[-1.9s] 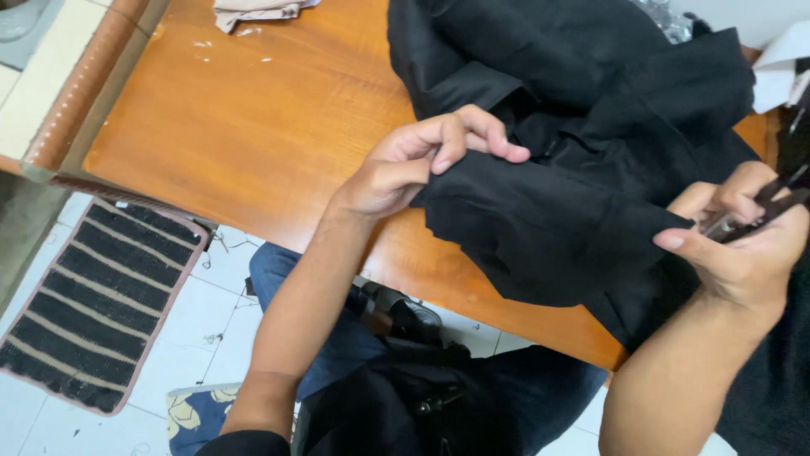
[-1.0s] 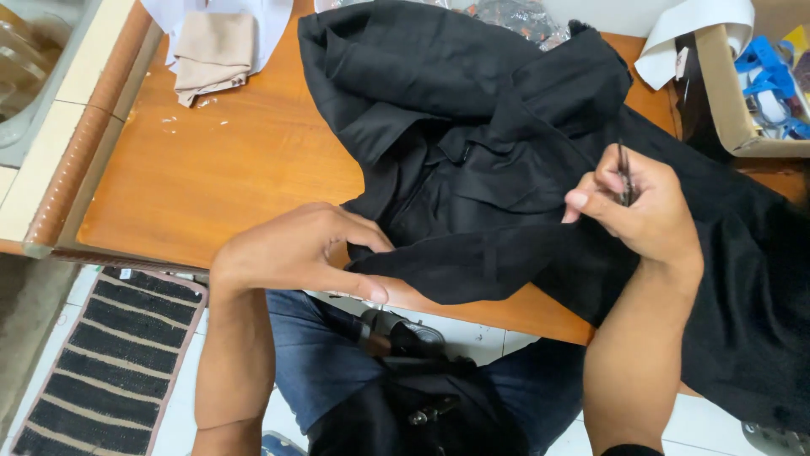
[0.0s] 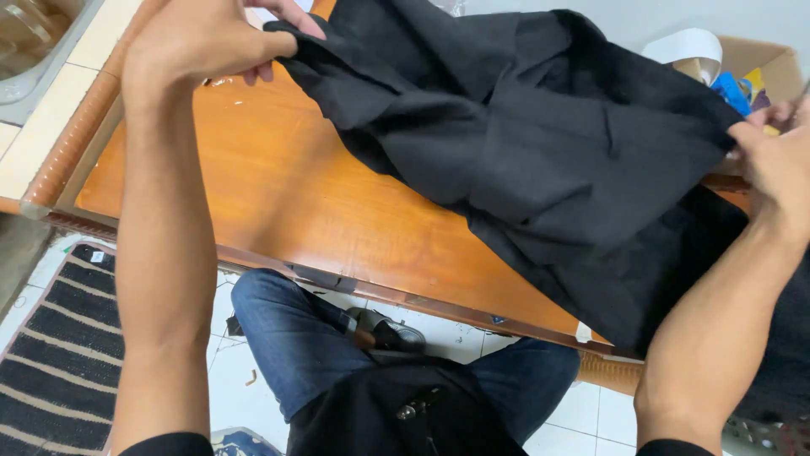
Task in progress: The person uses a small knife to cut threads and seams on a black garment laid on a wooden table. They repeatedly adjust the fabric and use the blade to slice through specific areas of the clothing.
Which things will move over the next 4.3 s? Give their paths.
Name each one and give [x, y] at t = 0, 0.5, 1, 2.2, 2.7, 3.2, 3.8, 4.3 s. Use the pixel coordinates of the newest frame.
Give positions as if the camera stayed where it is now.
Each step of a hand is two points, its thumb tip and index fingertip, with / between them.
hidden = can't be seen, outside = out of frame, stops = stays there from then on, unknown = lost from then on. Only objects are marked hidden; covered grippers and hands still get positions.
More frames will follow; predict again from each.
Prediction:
black trousers: [557, 165] [524, 164] [515, 158] [579, 184] [585, 166] [575, 165] [545, 178] [544, 181]
black thread snips: [573, 153] [538, 140] [543, 148] [742, 141] [790, 147] outside [697, 154] [684, 135]
left hand: [274, 49]/[310, 46] [401, 203]/[383, 165] [367, 184]/[369, 165] [432, 66]/[441, 10] outside/[402, 16] [414, 35]/[341, 24] [369, 72]/[334, 101] [494, 235]/[487, 188]
right hand: [732, 131]/[767, 128] [494, 167]/[525, 153] [499, 198]/[544, 170] [662, 180]/[718, 160] [745, 136]/[788, 128] [747, 155]/[800, 138] [643, 186]/[684, 168] [618, 167]/[671, 154]

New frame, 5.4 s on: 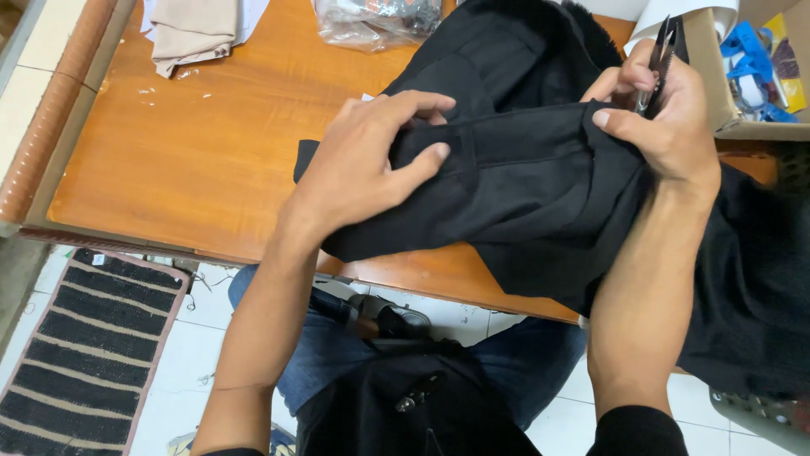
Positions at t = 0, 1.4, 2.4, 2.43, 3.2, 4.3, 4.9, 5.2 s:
black trousers: [551, 171] [549, 157] [532, 149] [533, 149] [534, 153] [531, 153] [510, 141] [508, 141]
black thread snips: [657, 70] [529, 129] [535, 127] [536, 127] [539, 130] [579, 115] [554, 106] [501, 132]
left hand: [444, 154]/[450, 110] [426, 165]/[429, 155] [453, 191]/[446, 200] [452, 195]/[443, 203] [460, 182]/[456, 193] [413, 177]/[428, 152] [412, 167]/[415, 153] [410, 154]/[418, 127]
right hand: [596, 114]/[643, 92] [483, 176]/[528, 145] [491, 172]/[534, 149] [491, 171]/[534, 148] [491, 172]/[537, 150] [527, 152]/[568, 136] [491, 131]/[526, 113] [447, 183]/[497, 145]

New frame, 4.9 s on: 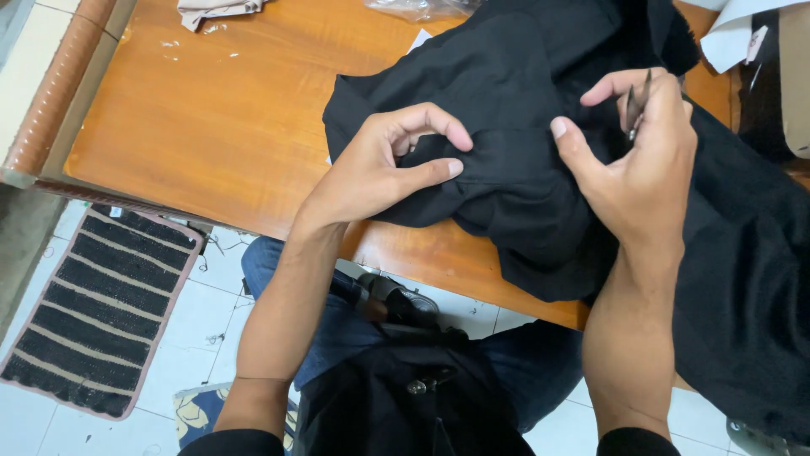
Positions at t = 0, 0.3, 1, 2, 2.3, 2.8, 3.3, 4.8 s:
black thread snips: [637, 108] [570, 132] [578, 126] [596, 173] [546, 203] [521, 204] [509, 200] [524, 184]
left hand: [462, 164]/[467, 147] [462, 148]/[474, 118] [495, 159]/[490, 156] [472, 203]/[473, 206] [472, 203]/[477, 207] [471, 168]/[474, 177] [451, 175]/[451, 175] [458, 191]/[458, 184]
right hand: [554, 129]/[599, 113] [496, 183]/[564, 148] [516, 169]/[574, 143] [558, 180]/[587, 156] [515, 214]/[529, 179] [493, 210]/[504, 184] [481, 208]/[496, 181] [506, 208]/[505, 165]

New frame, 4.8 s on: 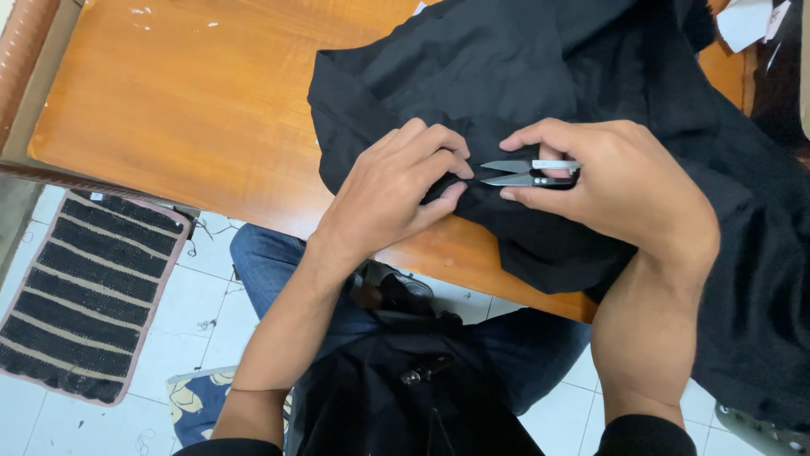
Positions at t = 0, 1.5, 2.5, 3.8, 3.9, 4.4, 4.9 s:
black thread snips: [532, 174] [546, 211] [539, 188] [539, 192] [539, 192] [541, 232] [549, 208]
left hand: [460, 181]/[461, 173] [456, 195]/[455, 200] [470, 202]/[468, 200] [464, 210]/[459, 193] [466, 214]/[461, 194] [467, 218]/[465, 203] [466, 210]/[460, 171]
right hand: [511, 199]/[511, 152] [500, 228]/[507, 186] [488, 177]/[499, 176] [490, 173]/[499, 170] [496, 174]/[501, 171] [511, 228]/[530, 205] [502, 198]/[521, 169]

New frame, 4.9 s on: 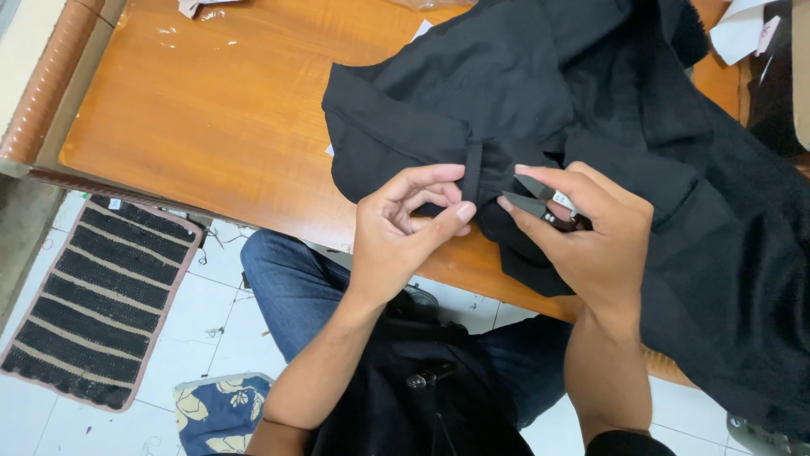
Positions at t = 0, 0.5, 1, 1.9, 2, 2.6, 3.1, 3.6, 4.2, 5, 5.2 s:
black thread snips: [547, 206] [542, 212] [543, 204] [544, 207] [543, 208] [518, 238] [502, 232] [505, 237] [506, 237] [506, 242] [509, 243]
left hand: [467, 208]/[462, 172] [457, 198]/[462, 187] [454, 195]/[458, 176] [449, 200]/[449, 184] [449, 200]/[446, 186] [446, 202]/[445, 188] stops
right hand: [502, 198]/[519, 170] [501, 196]/[513, 182] [501, 187]/[513, 181] [505, 189]/[514, 176] [505, 187]/[512, 177] [490, 227]/[509, 211] [485, 224]/[499, 217] [488, 226]/[501, 218] stops

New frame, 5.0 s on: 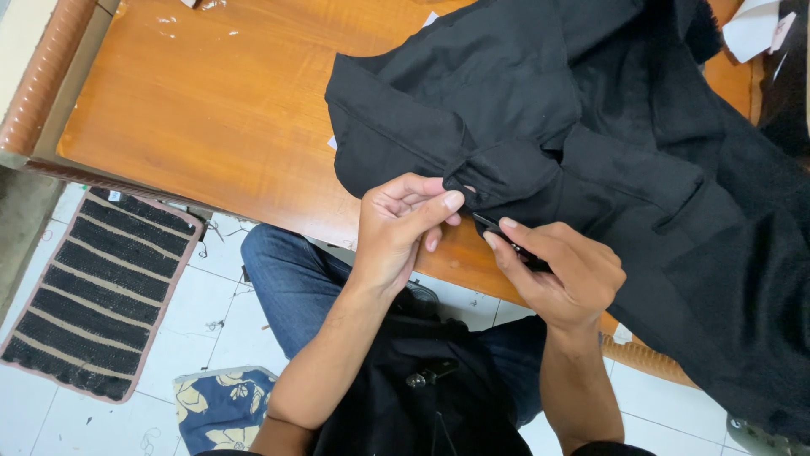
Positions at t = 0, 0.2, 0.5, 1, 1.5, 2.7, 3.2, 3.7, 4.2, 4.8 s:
black thread snips: [513, 241] [515, 242] [526, 242] [519, 238] [550, 208] [556, 203] [562, 205] [541, 201] [554, 182] [556, 189]
left hand: [453, 202]/[452, 190] [454, 202]/[452, 190] [455, 200]/[453, 188] [455, 200]/[452, 187] [458, 201]/[452, 188] [453, 194]/[457, 185] [457, 202]/[462, 190] [458, 197]/[467, 190] [462, 194]/[471, 192] [465, 202]/[474, 197]
right hand: [495, 226]/[504, 223] [497, 227]/[510, 221] [503, 224]/[522, 216] [499, 223]/[517, 215] [506, 192]/[511, 178] [512, 187]/[518, 183] [520, 189]/[523, 185] [502, 193]/[510, 185] [513, 191]/[505, 185] [515, 186]/[508, 182]

